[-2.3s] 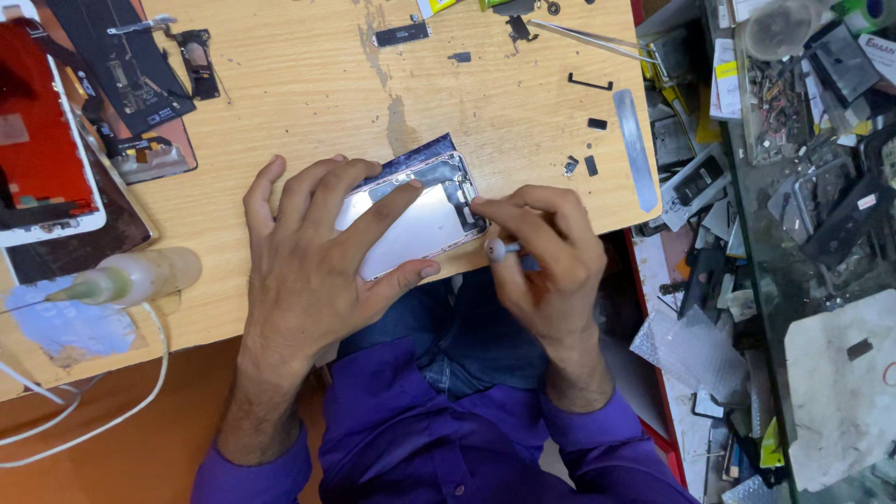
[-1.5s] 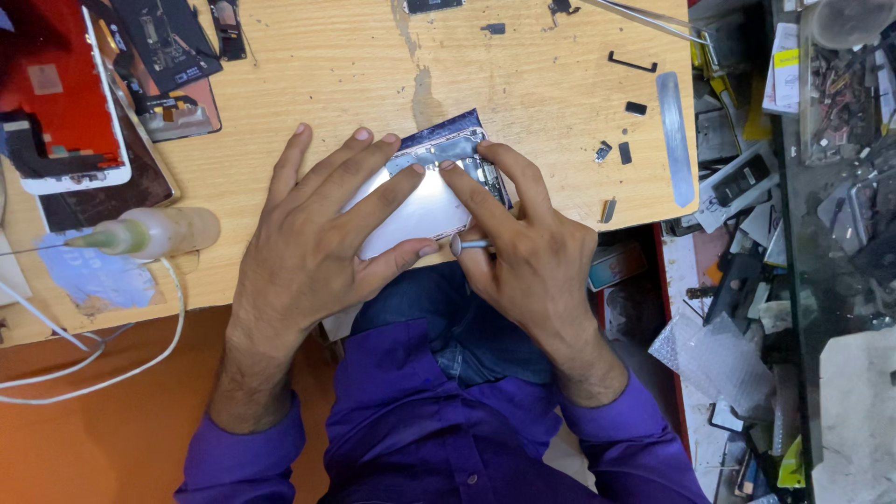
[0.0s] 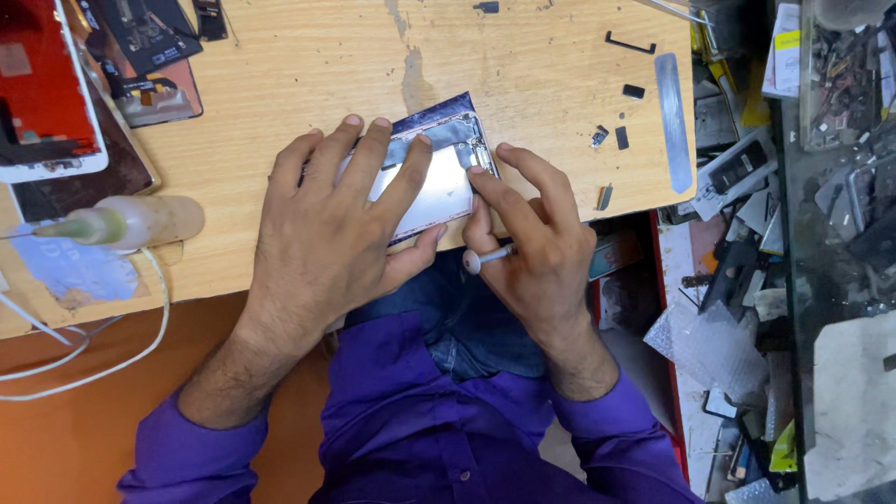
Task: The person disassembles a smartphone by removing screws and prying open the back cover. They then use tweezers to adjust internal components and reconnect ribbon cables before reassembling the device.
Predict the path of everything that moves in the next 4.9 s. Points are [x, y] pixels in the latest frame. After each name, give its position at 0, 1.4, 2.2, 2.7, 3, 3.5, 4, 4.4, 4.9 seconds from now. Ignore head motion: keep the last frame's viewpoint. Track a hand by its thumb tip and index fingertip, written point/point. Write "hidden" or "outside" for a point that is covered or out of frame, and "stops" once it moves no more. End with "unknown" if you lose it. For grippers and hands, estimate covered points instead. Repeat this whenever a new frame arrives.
silver precision screwdriver: [501, 253] [705, 279] [653, 136] [605, 3] [686, 112] [509, 154] [508, 164] [510, 175] [578, 136]
left hand: [434, 228]/[417, 143] [431, 226]/[416, 156] [419, 200]/[397, 158] [411, 191]/[394, 165] [412, 194]/[395, 178] [416, 205]/[388, 181] [410, 200]/[389, 182] [413, 200]/[392, 175] [450, 238]/[427, 169]
right hand: [480, 209]/[475, 173] [707, 272]/[722, 245] unknown

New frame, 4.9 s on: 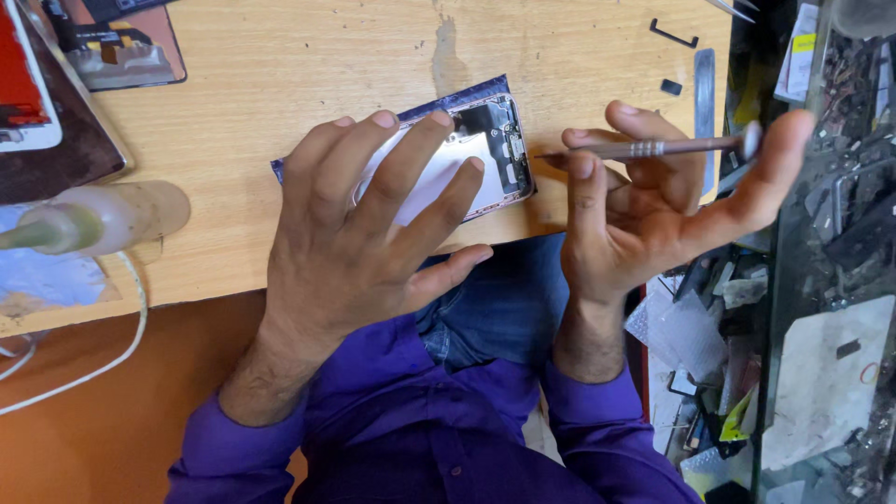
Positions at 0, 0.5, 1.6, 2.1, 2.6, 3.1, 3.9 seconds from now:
silver precision screwdriver: [647, 148] [630, 154] [583, 139] [580, 166] [795, 23] outside [594, 161]
left hand: [480, 245]/[469, 172] [483, 253]/[465, 184] [472, 236]/[459, 181] [465, 238]/[458, 183] [468, 239]/[469, 181] [465, 229]/[452, 166] [452, 212]/[444, 194]
right hand: [596, 143]/[800, 166] [580, 155]/[750, 163] [550, 153]/[643, 108] [539, 163]/[636, 136] [701, 44]/outside outside [551, 184]/[743, 109]

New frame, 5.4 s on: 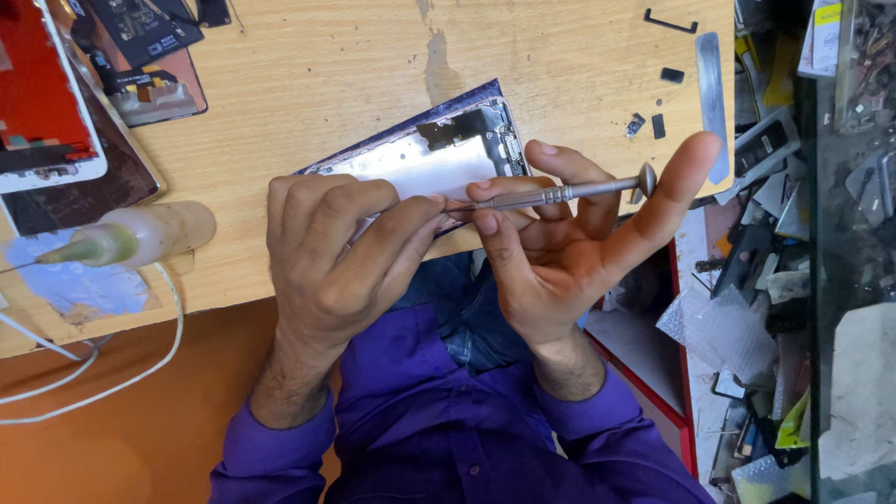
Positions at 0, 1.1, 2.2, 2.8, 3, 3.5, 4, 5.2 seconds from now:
silver precision screwdriver: [552, 195] [599, 130] [552, 143] [603, 69] [618, 46] outside [705, 103] [534, 179]
left hand: [440, 228]/[430, 205] [458, 228]/[419, 192] [458, 228]/[423, 189] [460, 219]/[429, 193] [457, 223]/[430, 192] [452, 223]/[428, 192] [441, 217]/[425, 202] [438, 225]/[413, 207]
right hand: [494, 207]/[706, 174] [552, 142]/[749, 97] [510, 141]/[587, 122] [499, 144]/[531, 98] [512, 160]/[571, 99] outside [629, 131]/[874, 60] [479, 198]/[675, 133]

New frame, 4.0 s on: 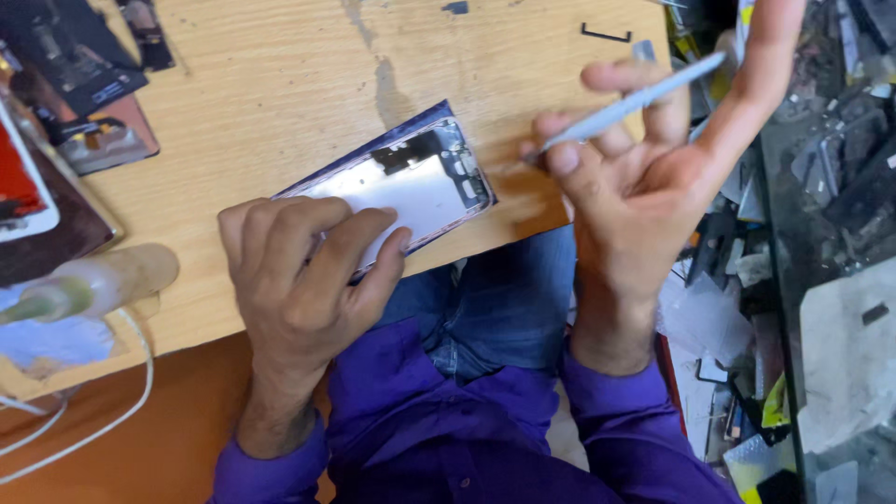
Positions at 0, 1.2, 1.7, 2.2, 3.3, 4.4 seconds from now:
silver precision screwdriver: [630, 104] [486, 190] [487, 192] [490, 194] [518, 90] [480, 103]
left hand: [403, 236]/[384, 224] [401, 244]/[373, 230] [401, 245]/[370, 232] [401, 246]/[373, 232] [413, 244]/[355, 206] [413, 242]/[355, 198]
right hand: [563, 137]/[773, 50] [436, 214]/[610, 133] [435, 214]/[613, 142] [436, 217]/[617, 142] [456, 110]/[626, 26] [448, 118]/[494, 71]

